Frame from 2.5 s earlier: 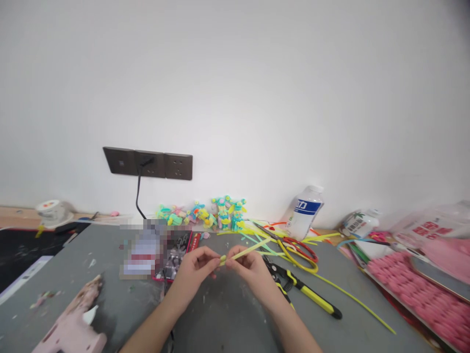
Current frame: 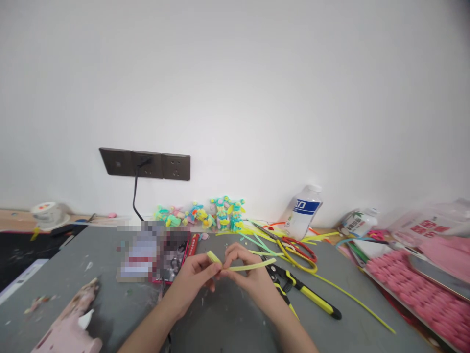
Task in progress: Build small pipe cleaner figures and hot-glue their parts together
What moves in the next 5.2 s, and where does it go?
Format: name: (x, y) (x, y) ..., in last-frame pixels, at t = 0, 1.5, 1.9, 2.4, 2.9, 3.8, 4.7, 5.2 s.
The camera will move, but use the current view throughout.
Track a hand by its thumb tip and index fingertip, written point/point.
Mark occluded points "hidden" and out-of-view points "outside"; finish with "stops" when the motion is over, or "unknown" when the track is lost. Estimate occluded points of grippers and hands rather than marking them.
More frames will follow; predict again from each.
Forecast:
short yellow pipe cleaner: (239, 268) (231, 295) (234, 278) (235, 263) (237, 259) (227, 269) (223, 264) (229, 277)
left hand: (223, 263)/(223, 274) (235, 338)/(235, 345) (236, 306)/(237, 314) (228, 278)/(232, 285) (227, 269)/(226, 278) (217, 258)/(219, 256) (219, 259)/(220, 257) (234, 293)/(232, 297)
right hand: (219, 270)/(225, 272) (233, 319)/(226, 301) (230, 295)/(233, 288) (223, 274)/(228, 272) (224, 265)/(228, 268) (222, 267)/(216, 269) (224, 263)/(225, 269) (226, 281)/(220, 276)

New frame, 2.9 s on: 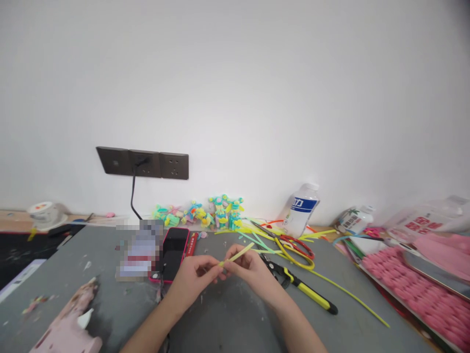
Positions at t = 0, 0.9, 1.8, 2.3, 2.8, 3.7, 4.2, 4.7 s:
short yellow pipe cleaner: (235, 257) (225, 267) (222, 262) (227, 275) (231, 265) (227, 267) (228, 268) (230, 279)
left hand: (226, 267)/(225, 276) (215, 256)/(217, 255) (217, 257)/(219, 255) (232, 290)/(230, 294) (230, 277)/(232, 283) (228, 277)/(227, 284) (222, 271)/(224, 279) (227, 280)/(229, 285)
right hand: (222, 263)/(226, 265) (221, 265)/(215, 267) (222, 261)/(223, 267) (224, 279)/(219, 274) (226, 269)/(230, 271) (223, 265)/(227, 270) (226, 267)/(228, 271) (226, 277)/(226, 273)

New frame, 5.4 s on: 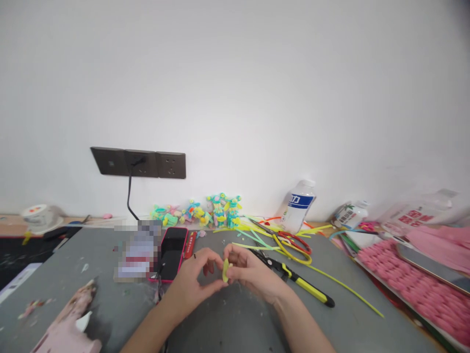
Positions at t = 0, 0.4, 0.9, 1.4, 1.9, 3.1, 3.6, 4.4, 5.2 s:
short yellow pipe cleaner: (225, 271) (225, 264) (217, 260) (217, 257) (215, 260) (223, 265) (220, 263) (218, 264) (215, 262)
pale yellow pipe cleaner: (256, 248) (256, 248) (256, 248) (256, 248) (256, 248) (256, 248) (256, 248) (254, 247) (260, 266)
left hand: (225, 280)/(221, 271) (221, 267)/(220, 265) (218, 262)/(219, 262) (214, 256)/(215, 263) (217, 259)/(210, 278) (216, 267)/(213, 285) (216, 263)/(210, 283) (217, 266)/(224, 261) (218, 265)/(220, 262)
right hand: (224, 275)/(227, 263) (222, 269)/(225, 263) (221, 259)/(221, 258) (217, 255)/(220, 266) (218, 257)/(223, 272) (217, 263)/(228, 281) (216, 261)/(224, 286) (241, 246)/(235, 248) (226, 256)/(226, 263)

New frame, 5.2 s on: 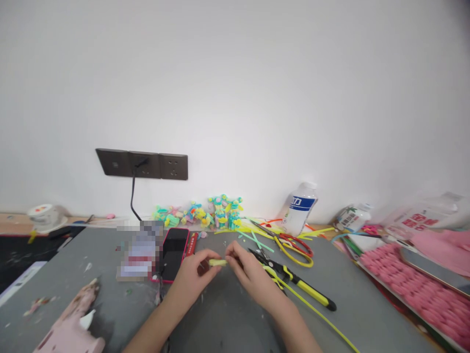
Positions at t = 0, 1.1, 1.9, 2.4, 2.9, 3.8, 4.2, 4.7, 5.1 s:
short yellow pipe cleaner: (217, 263) (220, 260) (220, 257) (219, 258) (214, 251) (220, 258) stops
pale yellow pipe cleaner: (261, 268) (233, 259) (253, 248) (256, 253) (243, 242) (250, 247) (251, 248) (255, 250) (256, 252)
left hand: (219, 266)/(221, 264) (217, 258)/(217, 261) (217, 255)/(214, 259) (219, 260)/(213, 263) (213, 253)/(209, 258) (218, 261)/(213, 264) (217, 260)/(215, 262) (215, 259)/(216, 266) (214, 260)/(215, 267)
right hand: (227, 257)/(228, 264) (231, 256)/(231, 259) (231, 248)/(229, 252) (224, 253)/(227, 258) (229, 254)/(230, 252) (224, 252)/(226, 256) stops

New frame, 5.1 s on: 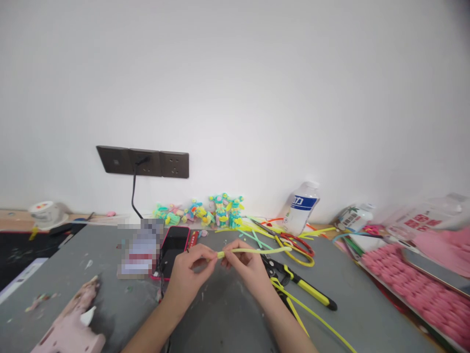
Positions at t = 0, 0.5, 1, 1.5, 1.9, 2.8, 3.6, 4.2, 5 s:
short yellow pipe cleaner: (220, 256) (220, 258) (224, 276) stops
pale yellow pipe cleaner: (257, 251) (256, 275) (262, 264) (261, 272) (250, 245) (248, 285) (234, 253) (234, 250) (221, 279)
left hand: (215, 258)/(216, 265) (212, 263)/(218, 274) (222, 261)/(222, 266) (224, 262)/(219, 269) (222, 255)/(215, 264) (215, 250)/(211, 258) (231, 280)/(231, 278) (228, 269)/(221, 276) (213, 249)/(210, 255)
right hand: (225, 250)/(226, 256) (226, 260)/(227, 266) (232, 251)/(228, 255) (223, 257)/(216, 260) (225, 252)/(219, 250) (219, 260)/(215, 258) (224, 269)/(226, 269) (223, 258)/(226, 261) (215, 266)/(208, 254)

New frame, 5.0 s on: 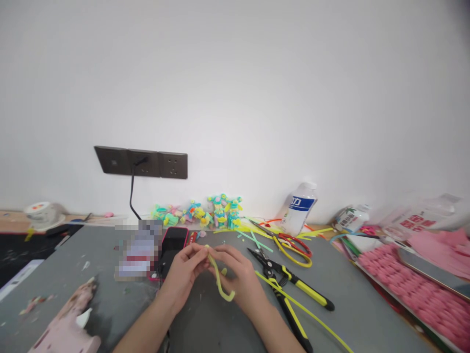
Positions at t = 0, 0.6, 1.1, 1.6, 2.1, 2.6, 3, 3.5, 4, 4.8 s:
pale yellow pipe cleaner: (219, 280) (235, 270) (236, 252) (228, 267) (224, 261) (221, 265) (225, 259) (224, 259) (223, 258) (230, 257)
left hand: (211, 250)/(208, 256) (211, 252)/(210, 255) (215, 254)/(214, 261) (228, 288)/(226, 293) (229, 279)/(223, 286) (229, 281)/(226, 287) (225, 266)/(221, 278) (228, 268)/(224, 278) (230, 275)/(225, 281) (221, 260)/(223, 266)
right hand: (214, 266)/(206, 255) (218, 261)/(211, 257) (225, 255)/(222, 257) (223, 282)/(225, 280) (221, 265)/(223, 272) (218, 271)/(222, 271) (223, 258)/(226, 261) (220, 257)/(225, 261) (219, 259)/(224, 262) (225, 258)/(228, 263)

